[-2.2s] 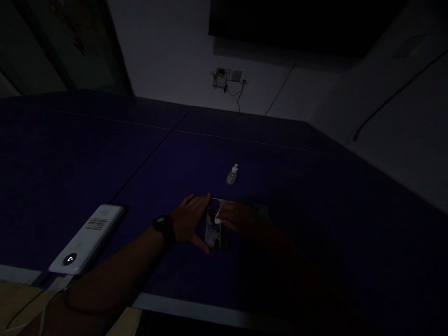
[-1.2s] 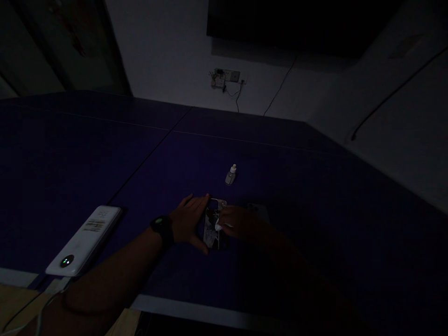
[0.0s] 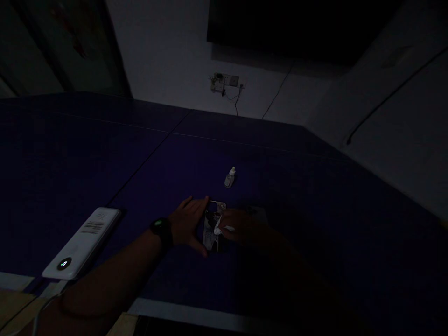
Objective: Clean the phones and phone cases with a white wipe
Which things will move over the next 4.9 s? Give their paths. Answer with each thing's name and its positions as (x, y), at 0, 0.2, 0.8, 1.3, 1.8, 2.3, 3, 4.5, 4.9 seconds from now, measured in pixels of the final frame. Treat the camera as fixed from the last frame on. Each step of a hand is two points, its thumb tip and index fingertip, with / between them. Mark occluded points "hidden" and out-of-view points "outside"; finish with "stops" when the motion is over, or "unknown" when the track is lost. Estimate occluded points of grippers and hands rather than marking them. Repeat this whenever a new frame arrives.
white wipe: (218, 230) (211, 234) (209, 235) (217, 235) (223, 240) (220, 241) (218, 236) (213, 231) (215, 248)
right hand: (221, 229)/(221, 234) (212, 236)/(214, 241) (213, 236)/(215, 242) (220, 234)/(220, 239) (225, 238)/(222, 243) (223, 241)/(224, 247) (221, 234)/(220, 238) (214, 234)/(215, 238) (217, 247)/(219, 251)

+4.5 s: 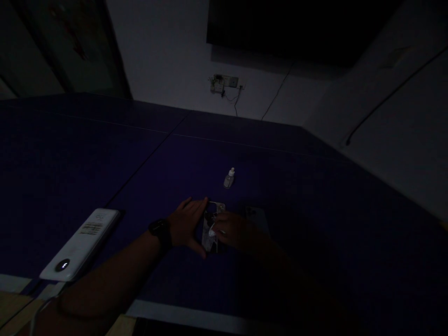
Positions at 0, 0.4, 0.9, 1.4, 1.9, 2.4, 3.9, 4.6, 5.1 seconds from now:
white wipe: (212, 232) (214, 249) (205, 245) (217, 242) (218, 241) (223, 223) (229, 224) (213, 228) (215, 233)
right hand: (213, 235)/(214, 239) (216, 248)/(218, 252) (208, 246)/(211, 250) (220, 243)/(222, 249) (222, 240)/(222, 243) (220, 220)/(221, 226) (222, 214)/(224, 219) (208, 222)/(209, 226) (210, 225)/(211, 229)

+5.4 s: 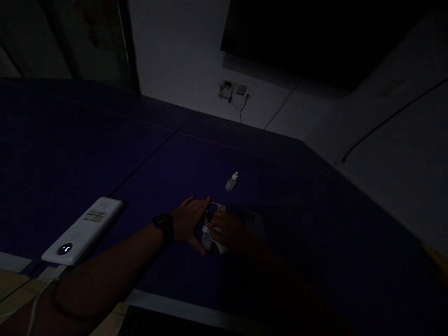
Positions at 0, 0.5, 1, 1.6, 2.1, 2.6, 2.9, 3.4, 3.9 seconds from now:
white wipe: (215, 239) (213, 238) (211, 239) (255, 234) (261, 230) (269, 222) (244, 204) (244, 202) (236, 202)
patterned phone case: (214, 228) (214, 228) (214, 228) (214, 228) (218, 217) (225, 220) (229, 222) (225, 224) (226, 225)
left hand: (206, 256)/(212, 200) (206, 255)/(212, 199) (205, 255)/(211, 199) (201, 257)/(212, 200) (235, 229)/(205, 203) unknown
right hand: (209, 228)/(210, 231) (206, 229)/(208, 234) (206, 230)/(207, 235) (250, 225)/(248, 228) (258, 217)/(254, 221) (266, 210)/(261, 210) (246, 204)/(239, 202) (244, 205)/(238, 203) (239, 209)/(231, 208)

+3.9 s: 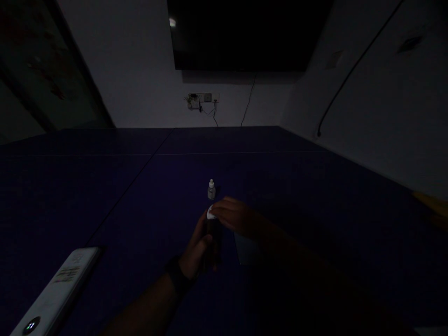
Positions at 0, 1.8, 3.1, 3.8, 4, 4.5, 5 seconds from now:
white wipe: (211, 214) (209, 234) (215, 226) (206, 230) (205, 253) stops
left hand: (210, 235)/(207, 214) (215, 239)/(208, 213) (200, 220)/(208, 210) stops
right hand: (215, 220)/(207, 221) (214, 239)/(205, 240) (220, 231)/(211, 230) (210, 240)/(201, 239) (209, 261)/(203, 262) stops

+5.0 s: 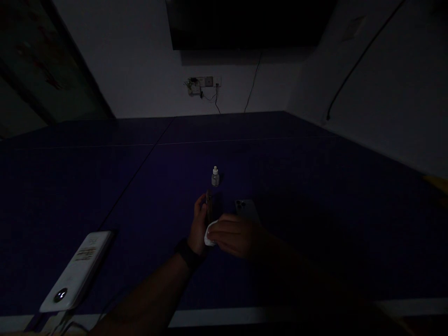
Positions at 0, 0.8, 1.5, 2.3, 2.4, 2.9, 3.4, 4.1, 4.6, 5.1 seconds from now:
white wipe: (209, 235) (210, 215) (208, 234) (207, 240) (208, 224) (209, 230) (235, 205) (222, 207) (218, 202) (220, 206)
patterned phone case: (211, 217) (211, 225) (209, 215) hidden hidden hidden (224, 212) (222, 223) stops
right hand: (213, 241)/(208, 244) (212, 221)/(203, 224) (212, 241)/(207, 243) (210, 248)/(206, 250) (211, 235)/(205, 238) (210, 246)/(198, 230) (223, 229)/(227, 190) (225, 202)/(216, 204) (225, 203)/(218, 208) (227, 208)/(217, 212)

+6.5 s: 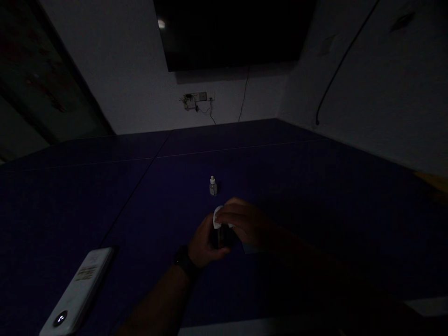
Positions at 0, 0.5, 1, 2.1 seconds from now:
left hand: (230, 252)/(225, 216) (231, 252)/(225, 215) (230, 251)/(225, 216) (223, 235)/(215, 202)
right hand: (225, 220)/(213, 224) (222, 228)/(213, 230) (224, 226)/(213, 228) (219, 212)/(212, 214)

